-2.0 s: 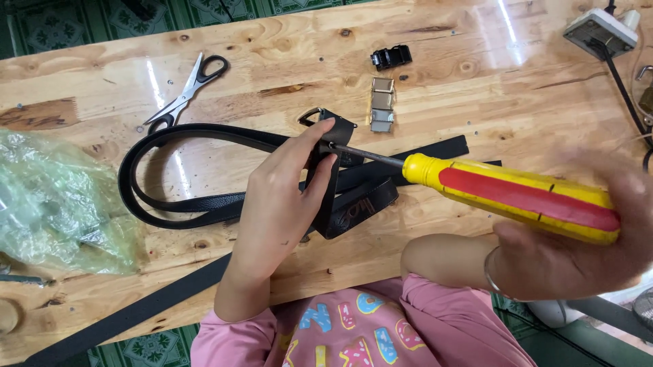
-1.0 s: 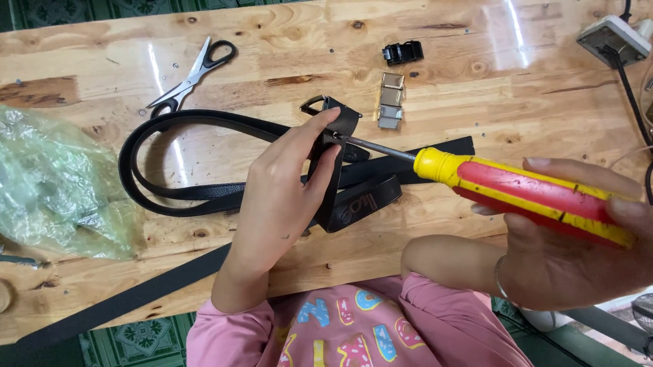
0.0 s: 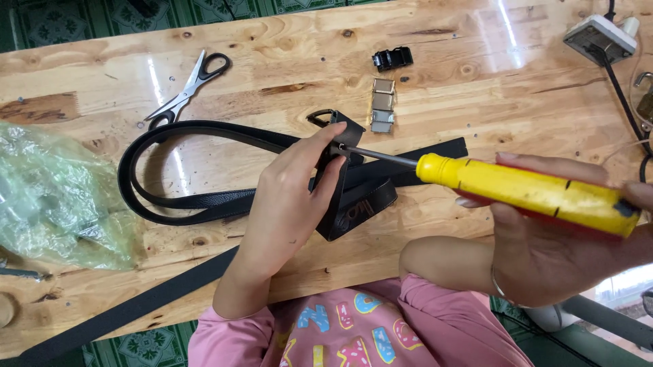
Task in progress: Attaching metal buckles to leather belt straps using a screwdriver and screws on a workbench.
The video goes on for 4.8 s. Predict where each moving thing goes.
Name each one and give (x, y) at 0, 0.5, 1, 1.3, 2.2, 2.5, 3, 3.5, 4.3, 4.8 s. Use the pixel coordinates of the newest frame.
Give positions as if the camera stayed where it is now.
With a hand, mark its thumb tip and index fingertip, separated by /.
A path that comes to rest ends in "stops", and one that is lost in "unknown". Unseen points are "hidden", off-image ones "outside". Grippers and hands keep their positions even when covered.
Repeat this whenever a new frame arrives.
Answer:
yellow and red screwdriver: (486, 181) (488, 188) (490, 189) (484, 180) (494, 172) (502, 183) (478, 192) (491, 194) (520, 129) (520, 129)
black belt with silver pin buckle: (194, 280) (203, 274) (206, 274) (203, 277) (250, 260) (264, 252) (272, 246) (276, 246) (336, 232) (342, 242)
left hand: (338, 159)/(340, 125) (342, 158)/(347, 125) (350, 162)/(356, 129) (346, 154)/(350, 123) (411, 174)/(417, 151) (429, 170)/(436, 149) (428, 161)/(438, 143) (437, 168)/(448, 153) (556, 208)/(570, 192) (462, 247)/(469, 237)
right hand: (498, 197)/(609, 191) (520, 195)/(588, 179) (516, 212)/(601, 187) (509, 192)/(596, 157) (549, 158)/(557, 176) (555, 175)/(575, 186) (501, 210)/(512, 198) (531, 201)/(520, 211) (600, 203)/(558, 197) outside

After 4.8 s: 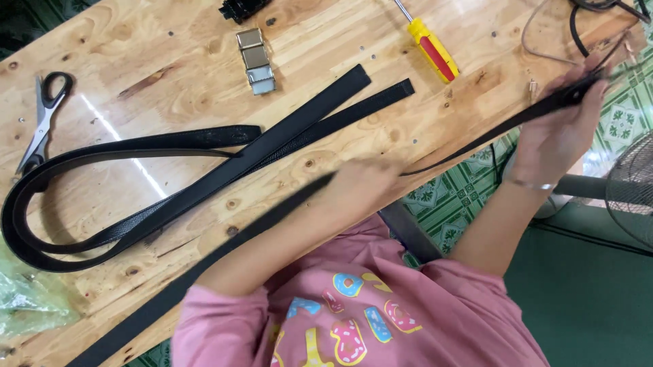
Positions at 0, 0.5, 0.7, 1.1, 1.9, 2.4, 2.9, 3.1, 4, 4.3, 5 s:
black belt with silver pin buckle: (260, 224) (259, 248) (255, 244) (247, 250) (200, 279) stops
textured black leather strap: (102, 236) (102, 236) (102, 236) (102, 236) (97, 243) (97, 248) (103, 248) (98, 250) (91, 255) (93, 253) (97, 251)
black metal buckle: (243, 8) (243, 8) (243, 8) (243, 8) (243, 8) (243, 8) (240, 5) (300, 23) (364, 62) (384, 73) (396, 84)
left hand: (389, 184)/(392, 171) (342, 201)/(341, 182) (351, 193)/(346, 167) (332, 201)/(337, 178) (301, 191)/(299, 173) (323, 139)/(314, 117) (297, 138)/(299, 96) (316, 132)/(308, 96) (327, 126)/(329, 99) (327, 129)/(335, 97) (337, 133)/(341, 103)
right hand: (596, 90)/(602, 63) (500, 31)/(500, 34) (496, 9)/(493, 23) (501, 18)/(509, 37) (394, 98)/(394, 93) (274, 60)/(287, 74) (238, 15)/outside (297, 30)/(286, 10) (366, 59)/(356, 58) (384, 84)/(375, 69) (391, 103)/(389, 79)

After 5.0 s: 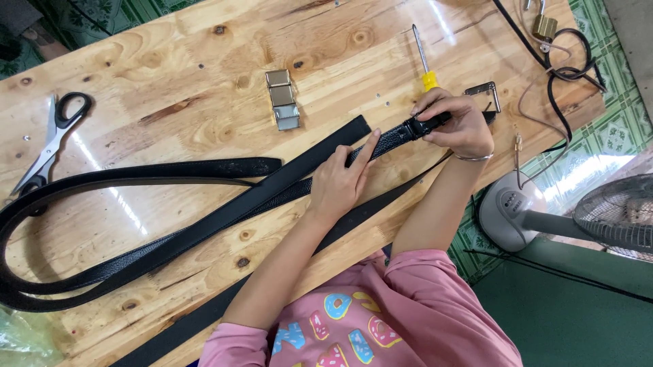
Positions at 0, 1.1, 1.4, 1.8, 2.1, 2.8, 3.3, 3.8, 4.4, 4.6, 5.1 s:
textured black leather strap: (94, 274) (100, 272) (96, 272) (95, 275) (98, 276) (100, 273) (100, 270) (100, 272) (71, 294) (75, 294) (69, 294)
black metal buckle: (425, 123) (420, 133) (416, 132) (410, 129) (414, 126) (414, 128) (413, 127) (416, 129) (418, 132) (419, 134) (422, 147)
left hand: (371, 163)/(379, 136) (376, 166)/(379, 137) (374, 166)/(375, 135) (372, 167)/(375, 136) (380, 165)/(382, 137) (381, 163)/(383, 141) (378, 163)/(387, 143) (378, 165)/(392, 143) (399, 153)/(398, 133) (403, 149)/(392, 120) (414, 159)/(413, 150)
right hand: (420, 140)/(419, 118) (414, 148)/(409, 131) (409, 147)/(406, 128) (404, 141)/(402, 124) (411, 144)/(411, 102) (409, 145)/(406, 111) (408, 144)/(402, 115) (408, 148)/(403, 120) (407, 150)/(404, 118) (412, 152)/(410, 119) (412, 164)/(410, 134)

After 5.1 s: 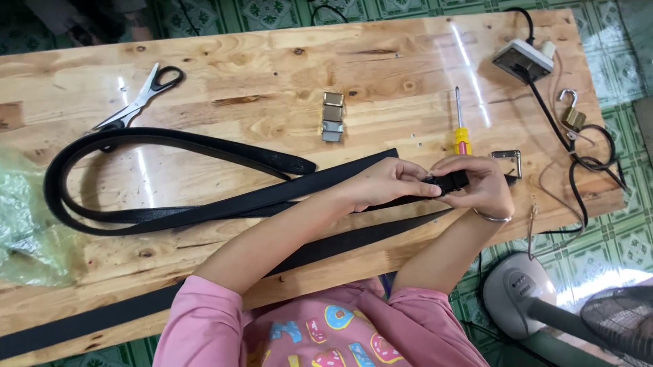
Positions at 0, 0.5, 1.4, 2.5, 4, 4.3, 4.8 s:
yellow and red screwdriver: (462, 137) (462, 137) (462, 137) (462, 137) (467, 141) (487, 130) (528, 131)
textured black leather strap: (133, 215) (131, 212) (150, 214) (159, 216) (154, 222) (148, 220) (161, 216)
black metal buckle: (447, 183) (445, 187) (443, 170) (447, 145) (414, 156) (420, 156) (434, 171)
left hand: (438, 192)/(438, 187) (433, 194)/(433, 192) (433, 193)/(440, 172) (414, 182)/(417, 158) (411, 158)/(420, 164) (415, 172)/(426, 169) (428, 188)/(435, 185)
right hand: (434, 199)/(437, 173) (434, 203)/(432, 176) (433, 191)/(446, 148) (441, 166)/(462, 111) (457, 161)/(483, 154) (499, 149)/(513, 144) (608, 105)/(557, 105)

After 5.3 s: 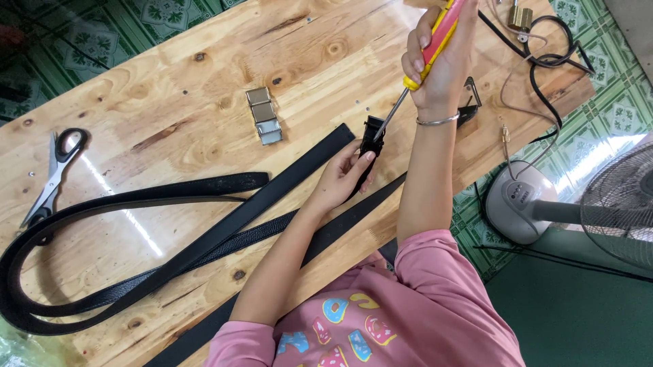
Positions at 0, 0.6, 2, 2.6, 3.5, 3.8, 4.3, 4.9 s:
yellow and red screwdriver: (418, 71) (412, 74) (426, 81) (379, 74) stops
textured black leather strap: (102, 296) (107, 294) (111, 297) (106, 298) (109, 295) (113, 292) stops
black metal buckle: (372, 136) (377, 142) (375, 147) (359, 133) (372, 117) (378, 115) (374, 114) (372, 107)
left hand: (373, 155)/(381, 149) (379, 157)/(382, 157) (383, 162)/(369, 141) (368, 151)/(350, 130) (356, 150)/(358, 148) (361, 145)/(360, 147) (357, 137)/(357, 141) (352, 136)/(352, 138)
right hand: (468, 3)/(423, 47) (429, 29)/(410, 44) (424, 56)/(428, 37) (365, 87)/(361, 86) (372, 98)/(367, 96) (378, 99)/(374, 95) (376, 94)/(375, 92) (374, 86)/(372, 86)

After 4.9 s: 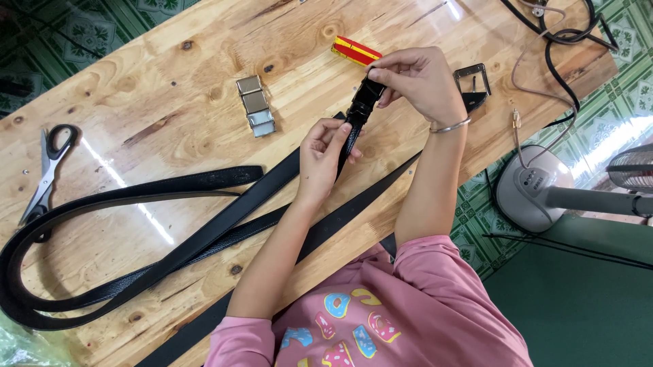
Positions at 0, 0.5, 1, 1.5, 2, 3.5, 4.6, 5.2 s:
yellow and red screwdriver: (374, 58) (374, 58) (374, 58) (374, 58) (374, 58) (374, 58) (350, 48) (288, 120)
textured black leather strap: (102, 291) (103, 290) (102, 291) (102, 292) (98, 293) (100, 296) (153, 318) (100, 298)
black metal buckle: (367, 96) (367, 96) (366, 95) (360, 95) (356, 95) (372, 88) (146, 228) (243, 171)
left hand: (347, 127)/(347, 129) (349, 125)/(348, 126) (349, 125)/(346, 125) (351, 119)/(354, 108) (349, 112)/(358, 114) (355, 142)/(357, 142) (140, 288)/(135, 256) (236, 196)/(221, 171)
right hand: (369, 73)/(368, 72) (368, 72)/(367, 73) (365, 69)/(364, 71) (359, 73)/(358, 74) (351, 77)/(351, 79) (379, 61)/(375, 60) (356, 50)/(366, 29) (291, 103)/(294, 103)

